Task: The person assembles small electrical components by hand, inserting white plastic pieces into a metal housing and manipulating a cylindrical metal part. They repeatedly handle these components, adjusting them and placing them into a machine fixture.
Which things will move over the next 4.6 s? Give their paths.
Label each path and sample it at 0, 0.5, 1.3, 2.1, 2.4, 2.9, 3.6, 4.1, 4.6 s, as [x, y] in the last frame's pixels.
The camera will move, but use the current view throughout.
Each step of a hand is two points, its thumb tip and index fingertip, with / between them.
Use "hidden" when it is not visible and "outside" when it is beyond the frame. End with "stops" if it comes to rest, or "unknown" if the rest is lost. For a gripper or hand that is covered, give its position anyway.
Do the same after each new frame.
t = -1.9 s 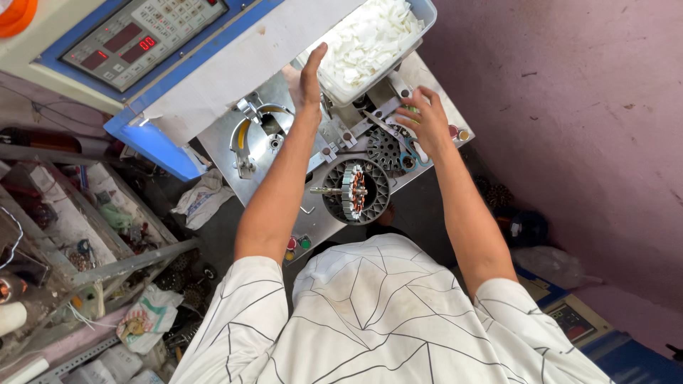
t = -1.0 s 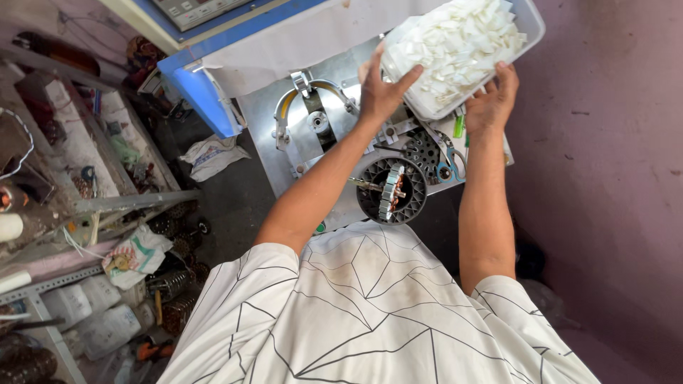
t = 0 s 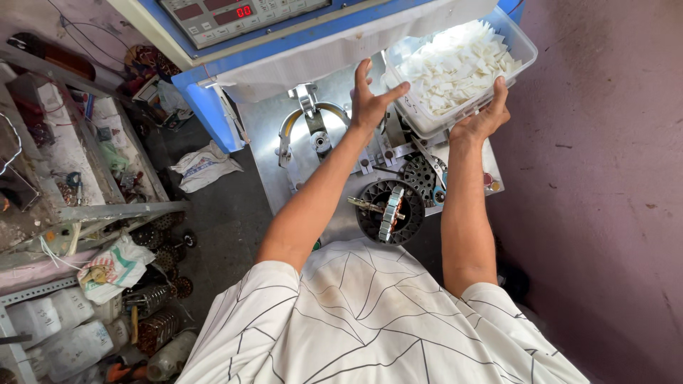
clear plastic tub of white pieces: [462, 70] [463, 77] [459, 93] stops
L-shaped hex key: [337, 226] [337, 226] [337, 226] [337, 226] [337, 226] [350, 238] hidden hidden hidden
left hand: [405, 89]/[370, 61] [387, 93]/[387, 81] [309, 172]/[310, 168] [325, 108]/[314, 94] [326, 123]/[315, 107] [305, 142]/[299, 127] [310, 85]/[298, 60] [290, 84]/[303, 68] [319, 92]/[312, 72]
right hand: [498, 83]/[487, 76] [514, 83]/[499, 75] [494, 155]/[499, 151] [341, 210]/[342, 206] [335, 220]/[338, 214] [348, 237]/[352, 234] [328, 103]/[341, 89] [325, 94]/[331, 80] [330, 87]/[336, 75]

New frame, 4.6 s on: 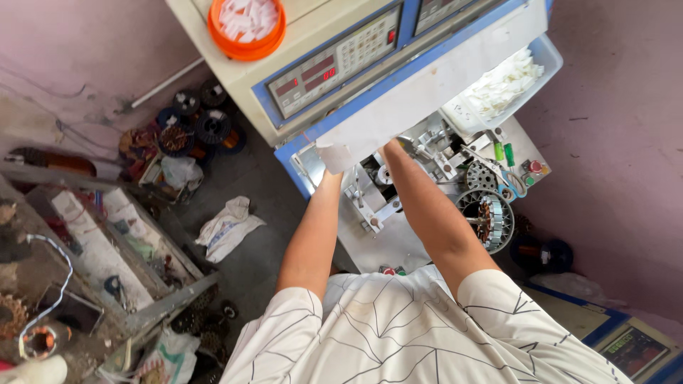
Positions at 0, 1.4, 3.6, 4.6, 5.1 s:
left hand: [345, 125]/[334, 108] [348, 119]/[327, 97] [338, 101]/[327, 100] [328, 119]/[321, 116] [334, 212]/[331, 209]
right hand: [352, 118]/[354, 105] [351, 120]/[352, 107] [342, 118]/[344, 103] [340, 114]/[341, 98] [357, 213]/[360, 211]

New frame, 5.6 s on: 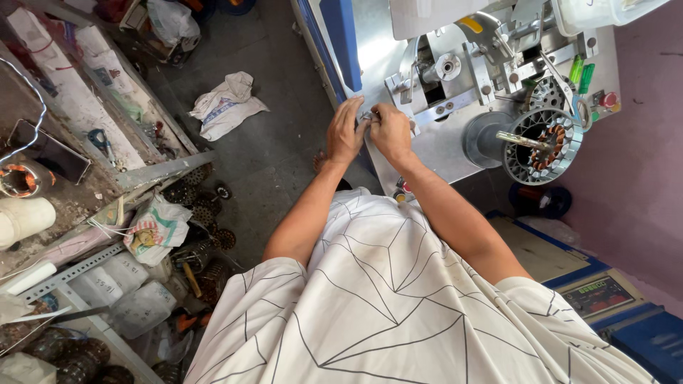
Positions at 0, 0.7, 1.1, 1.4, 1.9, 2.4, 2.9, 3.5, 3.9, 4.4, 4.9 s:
L-shaped hex key: [370, 116] hidden hidden hidden hidden hidden hidden hidden [443, 173] stops
cylindrical metal part: hidden hidden hidden hidden hidden hidden [418, 183] [416, 166] [437, 170] stops
left hand: [367, 120]/[362, 100] [383, 58]/[377, 37] [375, 3]/outside [374, 9]/outside [405, 19]/outside [412, 74]/[394, 60] [434, 166]/[430, 180] [425, 151]/[425, 180] [430, 192]/[433, 156] [438, 191]/[440, 156] [437, 183]/[439, 157]
right hand: [374, 115]/[373, 109] outside outside [416, 7]/outside [430, 1]/outside [441, 51]/[470, 36] [409, 162]/[424, 175] [424, 124]/[424, 137] [444, 179]/[446, 168] [445, 180]/[448, 168] [441, 178]/[443, 166]

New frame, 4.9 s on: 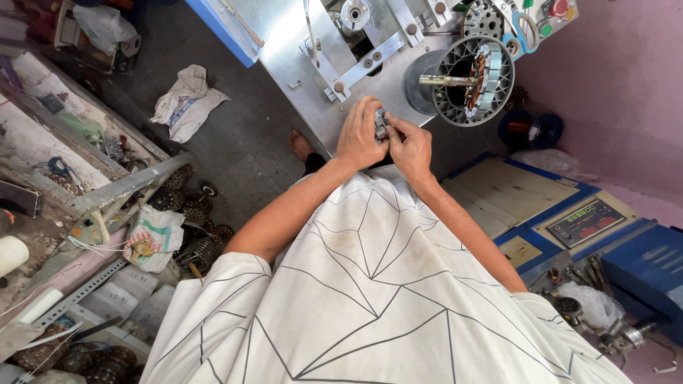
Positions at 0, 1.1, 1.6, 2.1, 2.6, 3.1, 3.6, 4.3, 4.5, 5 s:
L-shaped hex key: [388, 122] [394, 128] [410, 120] [390, 119] [390, 114] [396, 116] [390, 113] [406, 103] [401, 112] [397, 119]
left hand: [385, 133]/[379, 104] [376, 133]/[383, 116] [372, 141]/[374, 108] [385, 129]/[368, 106] stops
right hand: [389, 127]/[388, 113] [394, 128]/[388, 121] [408, 128]/[407, 117] [396, 126]/[390, 115] [390, 120]/[386, 110] [397, 123]/[393, 113] [394, 124]/[391, 112] [410, 110]/[406, 101] [410, 110]/[412, 104] [392, 121]/[395, 105]

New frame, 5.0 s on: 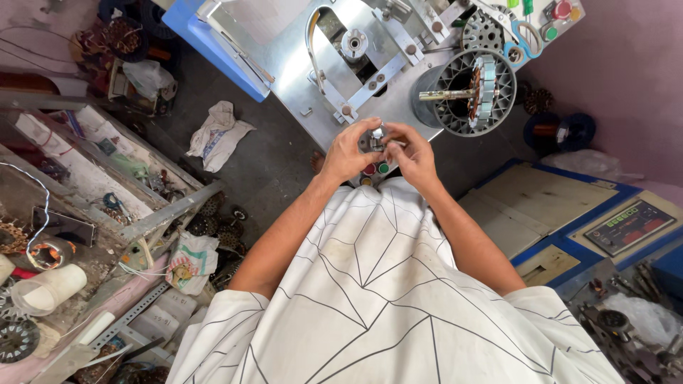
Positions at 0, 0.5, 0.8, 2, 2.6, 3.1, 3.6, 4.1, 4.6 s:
L-shaped hex key: [393, 143] [398, 131] [398, 133] [413, 133] [384, 143] [390, 130] [401, 125] [397, 124] [395, 131]
left hand: [384, 156]/[378, 121] [381, 156]/[376, 120] [382, 158]/[376, 120] [383, 141]/[372, 122] [375, 162]/[374, 127] [378, 161]/[376, 126] stops
right hand: [388, 146]/[389, 130] [392, 136]/[388, 130] [385, 138]/[398, 124] [407, 135]/[414, 134] [392, 144]/[386, 138] [389, 135]/[389, 130] [388, 134]/[396, 130] [392, 135]/[393, 132] [394, 141]/[399, 129]

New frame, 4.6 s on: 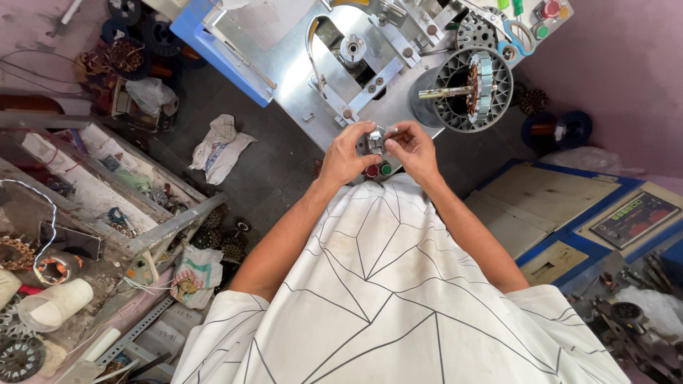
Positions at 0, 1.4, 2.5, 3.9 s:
L-shaped hex key: [392, 131] [400, 133] [395, 144] [409, 131]
left hand: [379, 160]/[372, 125] [363, 152]/[355, 133] [362, 145]/[357, 138] [383, 171]/[375, 144]
right hand: [390, 141]/[395, 129] [387, 144]/[386, 139] [388, 144]/[389, 138] [399, 143]/[400, 143]

